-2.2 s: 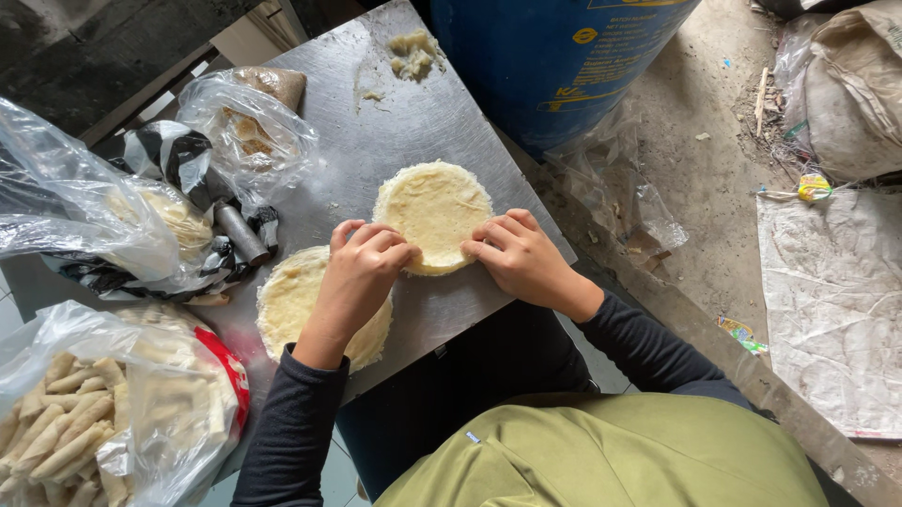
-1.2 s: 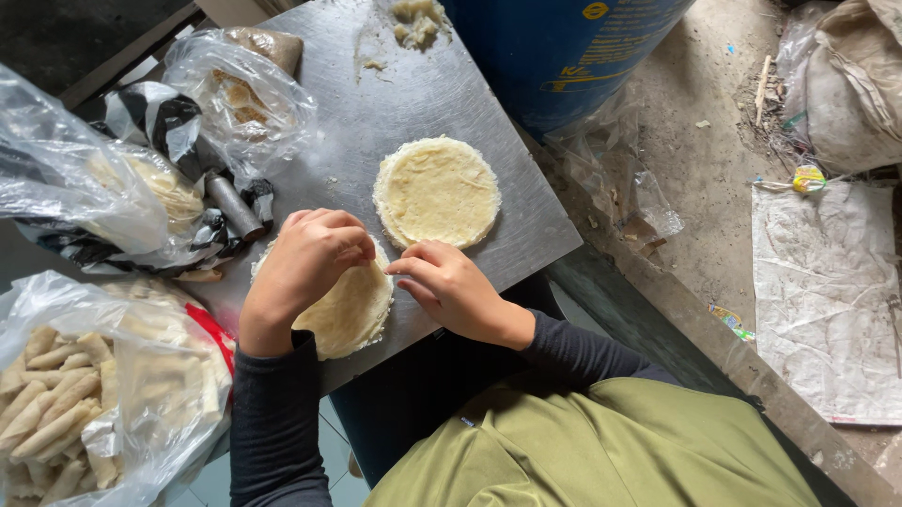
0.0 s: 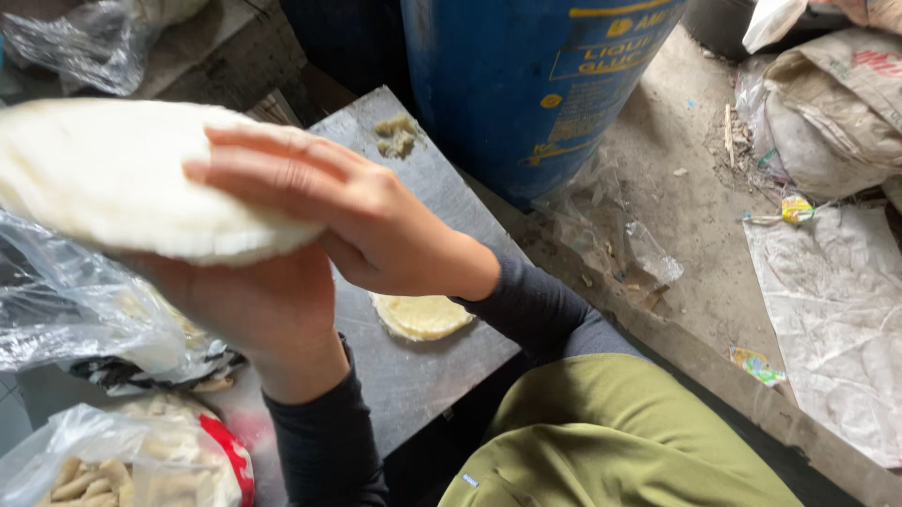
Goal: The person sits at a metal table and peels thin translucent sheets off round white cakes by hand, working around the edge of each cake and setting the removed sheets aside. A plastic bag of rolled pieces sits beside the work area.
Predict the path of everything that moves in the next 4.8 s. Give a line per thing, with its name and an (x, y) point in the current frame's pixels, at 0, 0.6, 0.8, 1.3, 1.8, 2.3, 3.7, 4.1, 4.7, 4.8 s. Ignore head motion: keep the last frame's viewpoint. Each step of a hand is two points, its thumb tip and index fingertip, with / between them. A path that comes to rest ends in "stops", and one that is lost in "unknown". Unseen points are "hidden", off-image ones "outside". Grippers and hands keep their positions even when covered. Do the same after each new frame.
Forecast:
thick stack of round white wrappers: (148, 176) (244, 67) (238, 68) (271, 86) (239, 67) (301, 87) (288, 99) (319, 99) (295, 85) (268, 96)
left hand: (110, 258)/(163, 156) (303, 181)/(295, 94) (325, 150)/(296, 88) (364, 142)/(315, 98) (349, 145)/(306, 104) (335, 146)/(315, 91) (353, 137)/(295, 98) (355, 144)/(305, 96) (350, 140)/(289, 80) (330, 142)/(284, 89)
right hand: (292, 221)/(234, 172) (354, 186)/(335, 104) (365, 166)/(349, 103) (379, 112)/(367, 96) (333, 150)/(348, 91) (370, 75)/(363, 71) (363, 94)/(358, 97) (386, 82)/(378, 92) (361, 109)/(355, 89) (343, 121)/(338, 103)

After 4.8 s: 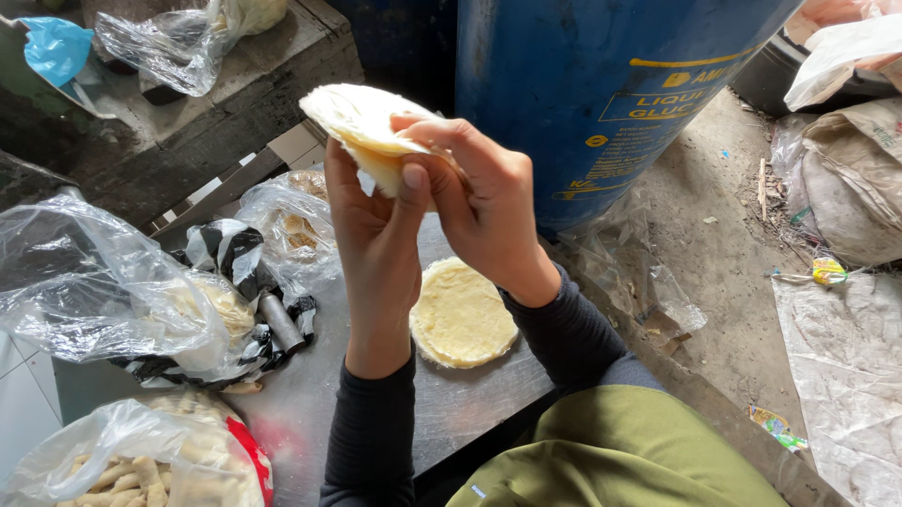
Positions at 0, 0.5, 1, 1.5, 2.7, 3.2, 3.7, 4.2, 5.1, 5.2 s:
thick stack of round white wrappers: (369, 127) (402, 114) (368, 178) (253, 392) (293, 448) stops
thinner stack of round white wrappers: hidden hidden hidden (425, 147) (394, 295) (417, 301) (397, 295) (394, 289) (413, 308) (413, 306)
left hand: (404, 169)/(362, 113) (415, 164)/(396, 110) (359, 229)/(353, 189) (267, 436)/(266, 381) (443, 334)/(440, 307) (430, 333)/(426, 306) (403, 327)/(407, 300) (411, 331)/(407, 296) (410, 331)/(411, 296) (403, 329)/(409, 297)
right hand: (420, 151)/(416, 133) (434, 124)/(439, 95) (427, 141)/(415, 126) (472, 84)/(449, 76) (446, 339)/(429, 314) (444, 280)/(443, 282) (424, 306)/(413, 303) (403, 299)/(401, 287) (432, 278)/(429, 267) (442, 266)/(438, 258)

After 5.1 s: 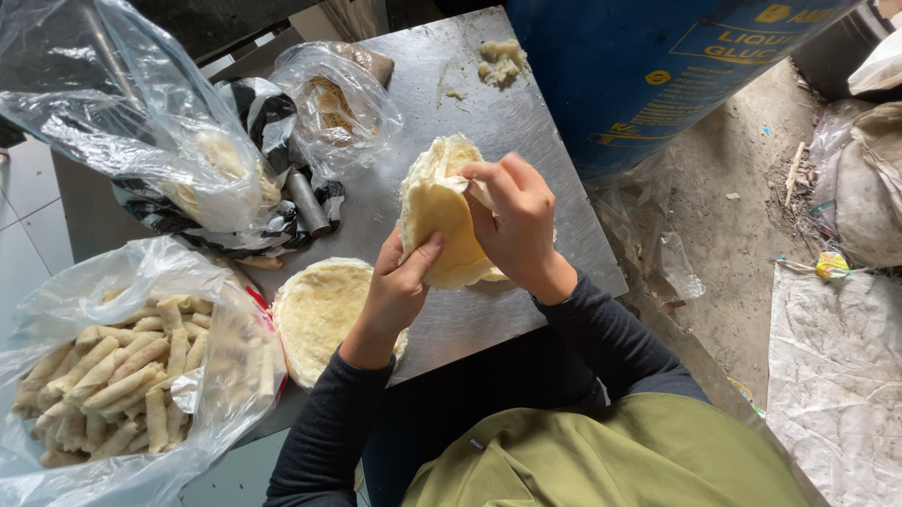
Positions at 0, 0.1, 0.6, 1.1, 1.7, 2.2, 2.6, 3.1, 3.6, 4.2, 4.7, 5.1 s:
thinner stack of round white wrappers: (443, 214) (443, 212) (439, 212) (406, 188) (360, 178) (365, 181) (382, 182) (427, 191) (429, 183) (418, 170) (427, 174) (426, 176)
thin translucent wrapper sheet: hidden hidden hidden (532, 159) (509, 156) (493, 215) (488, 239) stops
left hand: (435, 238)/(441, 204) (428, 235)/(438, 204) (408, 233)/(430, 209) (339, 208)/(380, 175) (311, 210)/(339, 175) (318, 208)/(347, 176) (337, 209)/(371, 178) (418, 232)/(431, 192) (446, 251)/(431, 185) (439, 239)/(428, 180) (442, 246)/(434, 180) (438, 243)/(429, 170)
right hand: (469, 186)/(470, 171) (482, 174)/(480, 163) (472, 159)/(476, 160) (571, 108)/(540, 115) (505, 181)/(506, 173) (473, 245)/(471, 234) (490, 239)/(482, 212) (449, 257)/(450, 235) (459, 232)/(454, 226) (445, 231)/(441, 217) (456, 206)/(455, 196) (454, 207)/(454, 199)

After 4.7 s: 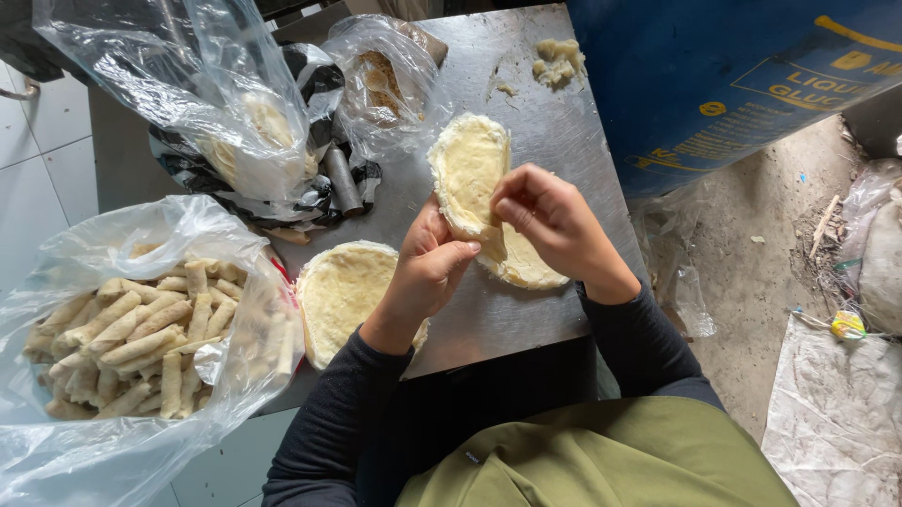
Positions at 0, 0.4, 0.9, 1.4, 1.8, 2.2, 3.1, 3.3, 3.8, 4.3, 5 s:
thinner stack of round white wrappers: (469, 172) (468, 173) (465, 168) (470, 169) (466, 175) (468, 184) (445, 180) (478, 181) (431, 164) (395, 162) (450, 188)
thin translucent wrapper sheet: hidden hidden hidden hidden hidden hidden (504, 183) (515, 179) (539, 169) (526, 209) (536, 231)
left hand: (472, 247)/(474, 179) (468, 244)/(471, 168) (467, 216)/(467, 167) (462, 198)/(471, 167) (453, 189)/(454, 169) (465, 198)/(481, 185) (418, 185)/(441, 173) (445, 198)/(468, 181) (371, 168)/(407, 144) (337, 173)/(369, 143) (374, 174)/(437, 155)
right hand: (494, 209)/(495, 198) (491, 210)/(493, 202) (492, 196)/(495, 191) (493, 189)/(481, 181) (511, 167)/(504, 163) (472, 194)/(473, 176) (526, 152)/(521, 137) (506, 162)/(495, 145) (589, 124)/(560, 122) (517, 227)/(519, 220) (495, 269)/(509, 223)

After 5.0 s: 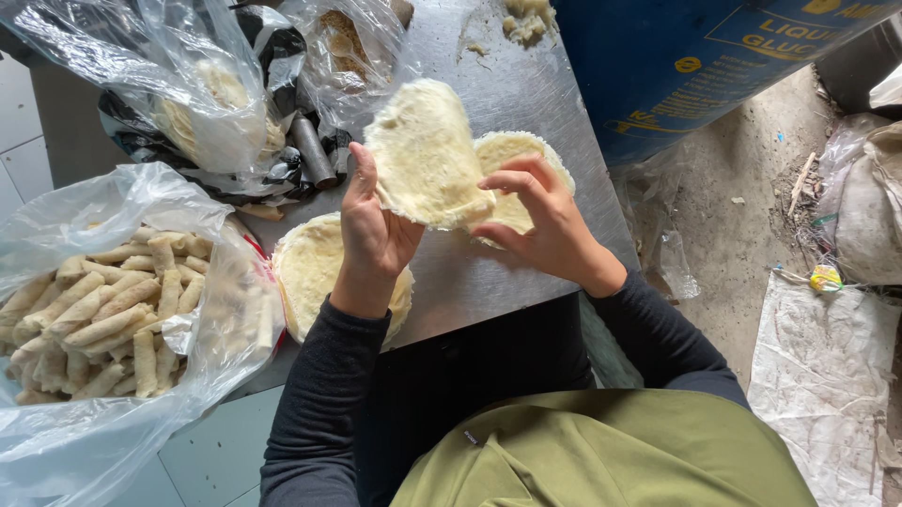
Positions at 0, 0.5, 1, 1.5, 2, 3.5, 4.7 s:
thinner stack of round white wrappers: (426, 155) (438, 140) (444, 142) (453, 140) (434, 163) (396, 135) (419, 161)
thin translucent wrapper sheet: hidden hidden hidden hidden hidden (476, 135) (517, 137)
left hand: (347, 145)/(411, 123) (444, 196)/(448, 142) (452, 190)/(446, 133) (454, 181)/(446, 134) (431, 162)/(442, 135) (358, 150)/(376, 126) (372, 146)/(396, 138)
right hand: (477, 235)/(487, 187) (477, 186)/(472, 184) (487, 153)/(485, 161) (454, 178)/(467, 150) (446, 151)/(441, 147) (503, 87)/(485, 91) (535, 91)/(531, 102)

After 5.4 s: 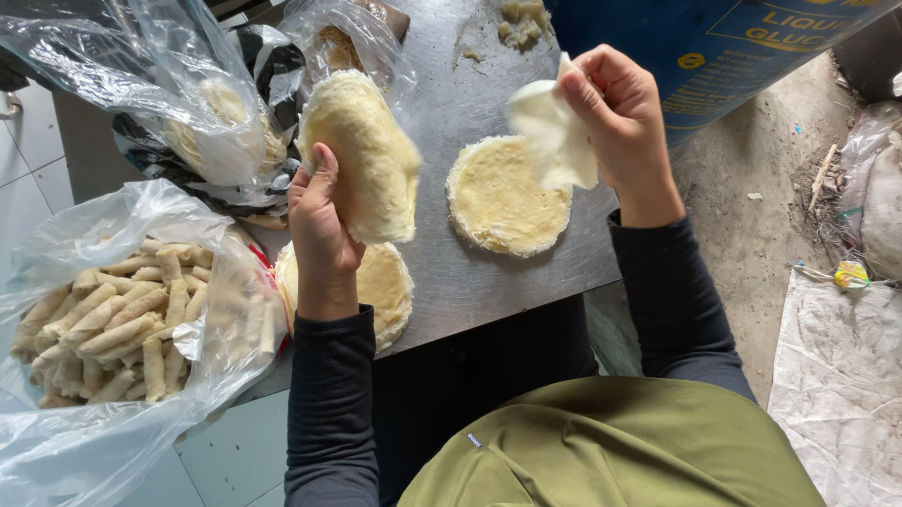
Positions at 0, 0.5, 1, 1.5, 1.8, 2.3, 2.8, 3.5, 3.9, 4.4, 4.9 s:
thinner stack of round white wrappers: (361, 155) (362, 152) (379, 156) (380, 155) (387, 157) (439, 132) (420, 167) (439, 171) (435, 170) (439, 163) (434, 169)
thin translucent wrapper sheet: (554, 130) (521, 112) (502, 187) (506, 195) (507, 196) (484, 217) stops
left hand: (321, 150)/(340, 136) (324, 147)/(341, 132) (340, 149)/(356, 135) (344, 148)/(360, 133) (354, 149)/(370, 135) (427, 183)/(437, 135) (427, 165)/(424, 142) (429, 171)/(428, 146) (432, 173)/(431, 149) (413, 164)/(419, 150) (421, 167)/(424, 155)
right hand: (571, 84)/(568, 92) (523, 99)/(534, 96) (482, 242)/(491, 221) (553, 177)/(565, 172) (556, 170)/(569, 165) (468, 143)/(463, 135) (438, 187)/(443, 159) (460, 154)/(457, 155) (454, 164)/(445, 158) (474, 143)/(461, 142) (462, 149)/(453, 152)

